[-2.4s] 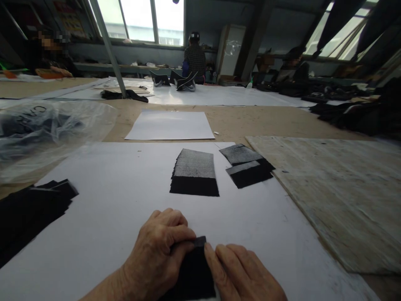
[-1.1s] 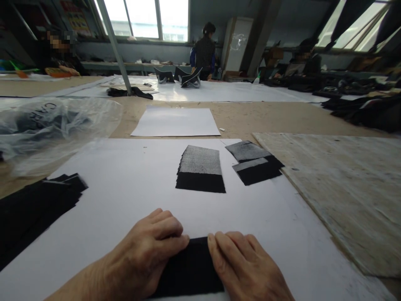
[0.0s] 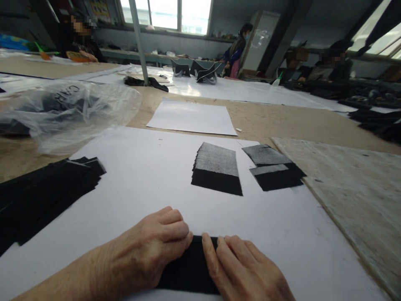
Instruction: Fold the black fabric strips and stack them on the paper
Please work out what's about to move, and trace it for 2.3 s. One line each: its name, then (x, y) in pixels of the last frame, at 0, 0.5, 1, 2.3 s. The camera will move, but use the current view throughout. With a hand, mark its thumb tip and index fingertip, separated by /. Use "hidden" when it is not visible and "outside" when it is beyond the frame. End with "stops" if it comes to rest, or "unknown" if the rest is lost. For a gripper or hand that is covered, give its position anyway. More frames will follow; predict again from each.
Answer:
black fabric strip: (191, 264) (184, 266) (180, 263) (174, 257)
left hand: (179, 243)/(190, 251) (180, 245)/(182, 256) (163, 244)/(170, 257) (135, 227)/(155, 224)
right hand: (220, 252)/(206, 238) (201, 248)/(194, 254) (197, 245)/(184, 240) (181, 239)/(169, 238)

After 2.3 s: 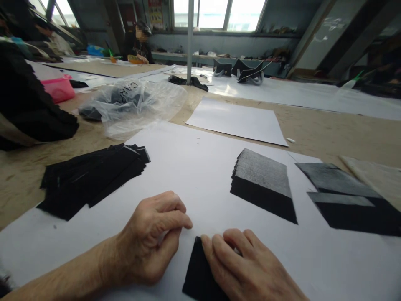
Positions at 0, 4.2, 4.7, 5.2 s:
black fabric strip: (213, 272) (139, 163) stops
black fabric strip: (263, 196) outside (255, 284) (261, 292)
left hand: (178, 225)/(199, 230) (251, 216)/(262, 219) (237, 259)/(249, 245) (246, 254)/(258, 261)
right hand: (223, 255)/(206, 247) outside unknown

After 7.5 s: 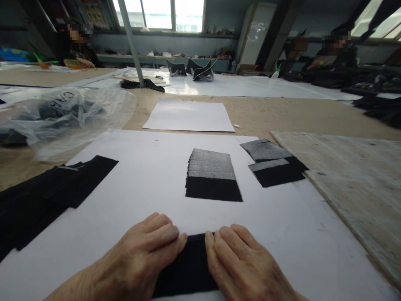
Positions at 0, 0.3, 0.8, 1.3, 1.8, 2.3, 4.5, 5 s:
black fabric strip: (191, 264) (192, 264) (182, 264) (182, 271) (183, 264) (185, 262) (181, 231) (137, 204)
left hand: (173, 245)/(189, 247) (174, 246)/(183, 259) (161, 246)/(177, 246) (152, 249)/(167, 259) (141, 240)/(164, 246) (134, 239)/(150, 247) unknown
right hand: (217, 254)/(203, 245) (210, 252)/(195, 237) (197, 245)/(195, 258) (183, 250)/(182, 260) (177, 243)/(179, 256) (177, 243)/(162, 237) (210, 211)/(207, 228) (223, 194)/(218, 188)

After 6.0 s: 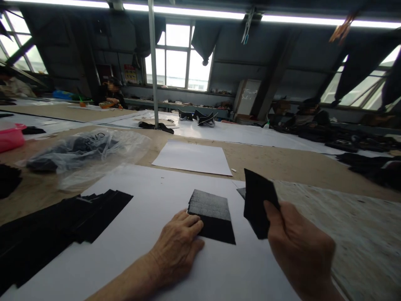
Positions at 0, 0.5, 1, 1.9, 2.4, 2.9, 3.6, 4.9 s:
black fabric strip: (261, 205) (203, 293) (203, 294) (200, 294) (209, 296) (207, 296) (192, 293) (183, 289)
left hand: (200, 240)/(209, 231) (193, 278)/(200, 264) (201, 268)/(211, 268) (217, 278)/(220, 284) (200, 275)/(209, 274) (198, 275)/(205, 288) (185, 273)/(190, 285) (157, 273)/(170, 280)

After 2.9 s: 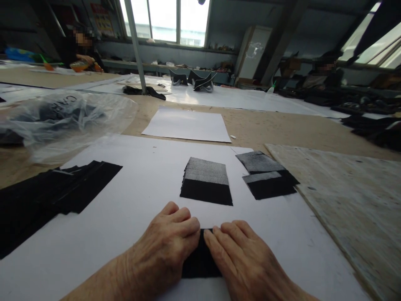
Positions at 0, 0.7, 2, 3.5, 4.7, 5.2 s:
black fabric strip: (204, 253) (183, 251) (169, 244) hidden hidden hidden
left hand: (195, 235)/(201, 245) (180, 235)/(186, 244) (151, 236)/(166, 241) unknown
right hand: (225, 251)/(205, 239) (211, 248)/(193, 228) (173, 240)/(168, 246) unknown

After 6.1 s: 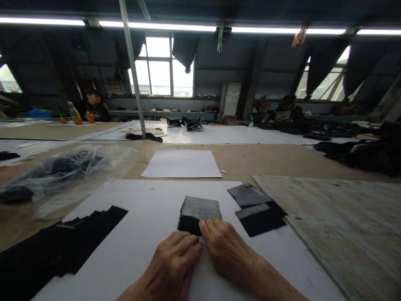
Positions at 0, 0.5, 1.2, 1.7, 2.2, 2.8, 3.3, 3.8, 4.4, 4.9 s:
black fabric strip: (200, 224) (202, 218) (226, 220) outside outside outside outside outside outside outside
left hand: (194, 257)/(206, 253) (195, 241)/(204, 231) (192, 235)/(195, 220) (182, 296)/(190, 280) (183, 293)/(193, 288) (189, 284)/outside outside outside outside (159, 294)/outside
right hand: (215, 240)/(203, 237) (215, 225)/(209, 232) (244, 234)/(234, 230) unknown

